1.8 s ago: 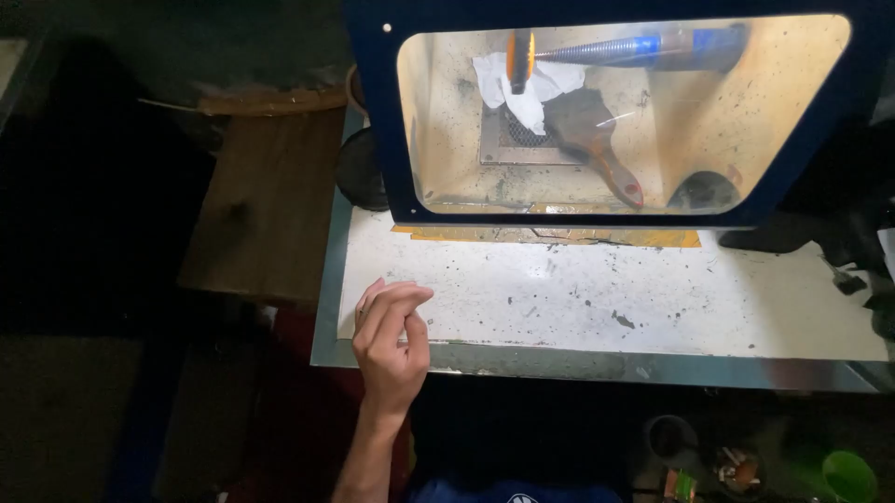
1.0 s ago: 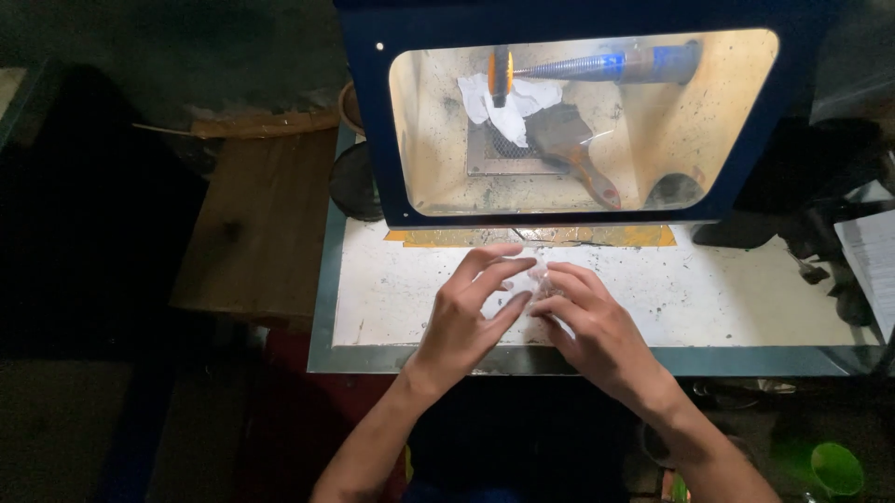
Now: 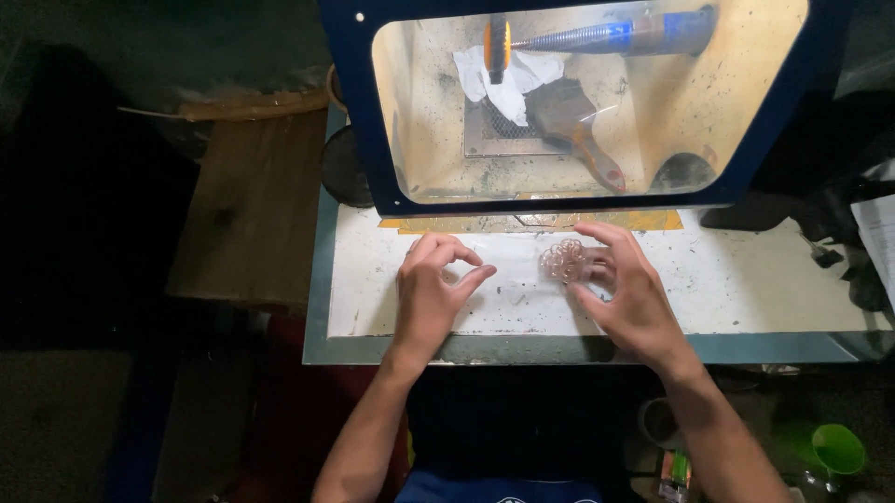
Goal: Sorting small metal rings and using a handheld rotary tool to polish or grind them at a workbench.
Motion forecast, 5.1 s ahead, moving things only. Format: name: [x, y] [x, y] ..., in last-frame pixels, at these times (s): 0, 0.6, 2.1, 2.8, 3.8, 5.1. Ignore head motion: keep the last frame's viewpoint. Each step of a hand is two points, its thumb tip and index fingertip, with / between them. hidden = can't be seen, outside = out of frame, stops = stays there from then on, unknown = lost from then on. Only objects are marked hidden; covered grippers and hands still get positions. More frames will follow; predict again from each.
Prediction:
clear plastic bag: [538, 268] [552, 272] [586, 274] [587, 272] [605, 261] [579, 272]
bunch of small metal rings: [564, 261] [539, 269] hidden hidden [529, 267] [531, 268]
left hand: [496, 274]/[481, 267] [522, 301]/[514, 229] [550, 303]/[551, 252] [551, 307]/[550, 249] [530, 301]/[531, 247] [522, 297]/[524, 249]
right hand: [572, 292]/[579, 226] [586, 294]/[598, 226] [619, 281]/[626, 265] [626, 278]/[637, 254] [592, 269]/[597, 218] [579, 304]/[568, 241]

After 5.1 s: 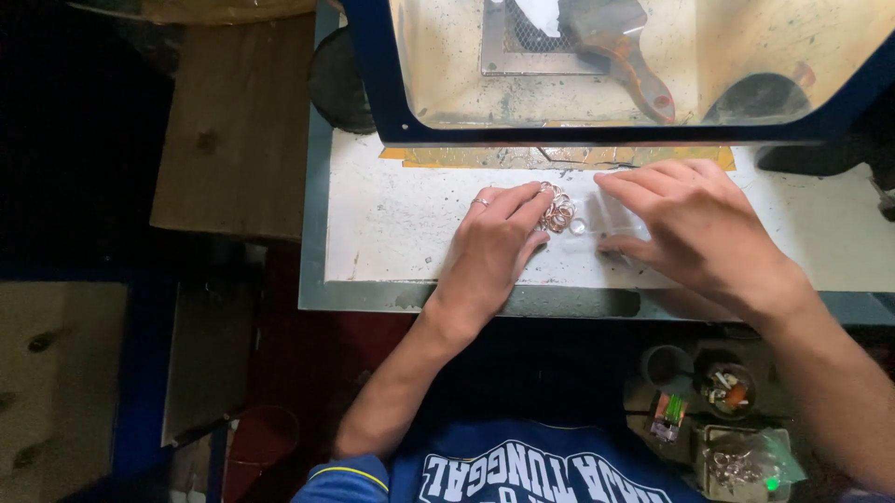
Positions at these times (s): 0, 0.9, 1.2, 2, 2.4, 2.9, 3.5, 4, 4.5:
clear plastic bag: [610, 217] [607, 218] [629, 217] [641, 219] [630, 222] [663, 220] [629, 224] [628, 230] [618, 228]
bunch of small metal rings: [555, 211] [575, 204] [587, 207] [597, 205] [625, 224] [568, 215] [573, 202] [567, 215] [543, 213]
left hand: [542, 243]/[550, 188] [566, 221]/[566, 168] [576, 211]/[577, 169] [611, 193]/[613, 161] [609, 188]/[623, 160] [560, 241]/[580, 176] [572, 227]/[561, 225] [513, 218]/[531, 219] [534, 207]/[545, 199]
right hand: [607, 253]/[600, 180] [583, 238]/[589, 183] [596, 233]/[610, 182] [598, 239]/[618, 181] [592, 245]/[626, 158] [638, 252]/[632, 160] [615, 246]/[615, 187] [624, 252]/[610, 191] [600, 250]/[600, 187]

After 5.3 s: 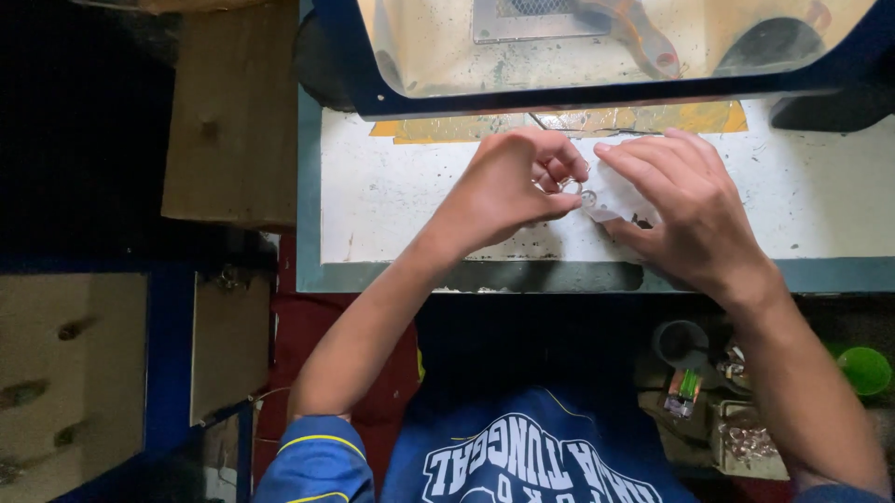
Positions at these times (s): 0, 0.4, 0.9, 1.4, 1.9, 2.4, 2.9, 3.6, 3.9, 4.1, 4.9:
clear plastic bag: [615, 196] [621, 197] [638, 186] [641, 182] [645, 183] [653, 182] [642, 195] stops
bunch of small metal rings: [569, 189] [582, 182] [592, 173] [638, 179] [660, 184] [671, 179] [562, 187] stops
left hand: [578, 204]/[583, 186] [601, 202]/[598, 181] [629, 190]/[608, 166] [596, 177]/[625, 141] [608, 177]/[622, 132] [593, 168]/[601, 133] [526, 227]/[518, 220] [504, 213]/[524, 206] [491, 197]/[502, 213] [512, 188]/[509, 202] [551, 216]/[538, 222]
right hand: [606, 225]/[600, 151] [600, 217]/[603, 146] [602, 197]/[626, 130] [606, 196]/[631, 125] [603, 197]/[632, 127] [616, 193]/[649, 124] [619, 229]/[626, 149] [606, 218]/[633, 155] stops

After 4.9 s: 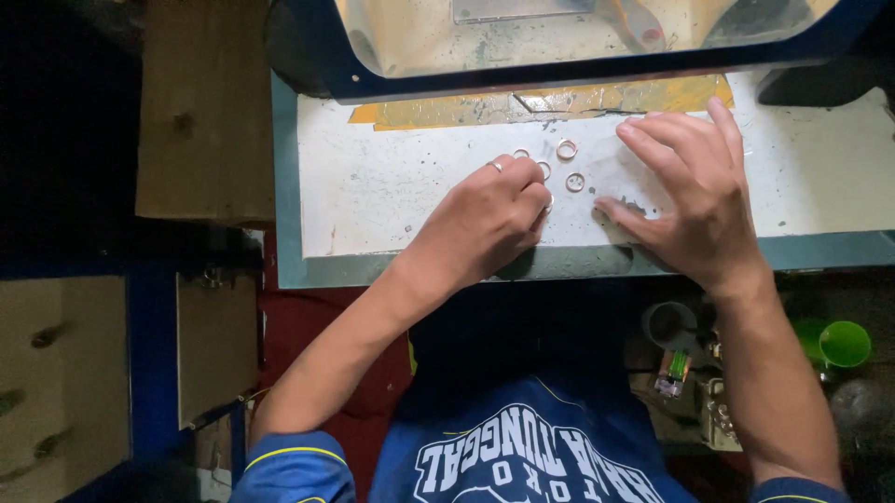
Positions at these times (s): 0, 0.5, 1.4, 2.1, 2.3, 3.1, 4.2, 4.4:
bunch of small metal rings: [558, 168] [567, 166] hidden [540, 172] [544, 172] hidden [606, 177] [614, 170]
left hand: [537, 202]/[524, 209] [552, 190]/[546, 204] [553, 143]/[543, 170] [529, 171]/[524, 181] [540, 164]/[526, 175] [509, 156]/[504, 169] [602, 179]/[599, 167] [597, 174]/[589, 177]

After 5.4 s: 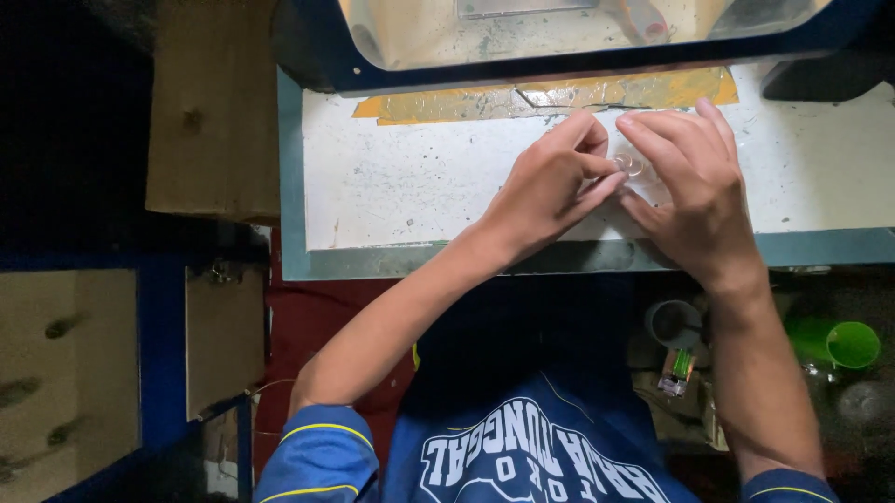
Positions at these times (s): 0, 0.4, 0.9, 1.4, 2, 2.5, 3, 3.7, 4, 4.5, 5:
clear plastic bag: [638, 172] [639, 172] [625, 174] [623, 169] [610, 170] [587, 171] [602, 176] [608, 179] [613, 184] [614, 174] [673, 159]
bunch of small metal rings: [631, 166] [635, 169] [623, 171] [618, 166] hidden hidden hidden hidden hidden [618, 177] [675, 159]
left hand: [624, 178]/[589, 206] [630, 175]/[603, 204] [611, 166]/[610, 182] [607, 171]/[604, 179] [603, 163]/[599, 174] [590, 173]/[576, 194] [601, 181]/[598, 179] [609, 174]/[609, 188] [613, 170]/[604, 197] [612, 165]/[616, 138] [670, 126]/[667, 120]
right hand: [611, 179]/[623, 124] [608, 178]/[620, 133] [590, 173]/[601, 123] [588, 171]/[597, 118] [571, 172]/[575, 117] [547, 169]/[560, 118] [564, 174]/[574, 114] [568, 174]/[582, 117] [575, 167]/[586, 119] [561, 172]/[610, 95] [651, 151]/[682, 108]

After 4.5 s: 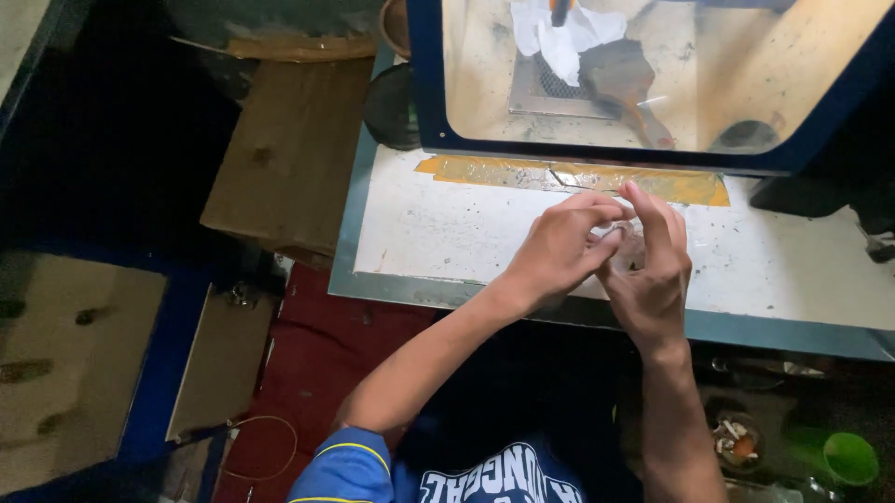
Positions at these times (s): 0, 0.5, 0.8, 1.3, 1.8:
clear plastic bag: [626, 245] [675, 238] [699, 235] [712, 244] [798, 188]
bunch of small metal rings: [629, 247] [677, 238] [683, 252] [679, 254] [752, 212]
left hand: [625, 237]/[630, 218] [673, 211]/[671, 208] [697, 227]/[719, 187] [710, 218]/[727, 188] [682, 213]/[696, 193]
right hand: [583, 237]/[628, 183] [657, 230]/[683, 199] [701, 221]/[720, 205] [688, 259]/[716, 228] [766, 193]/[797, 192]

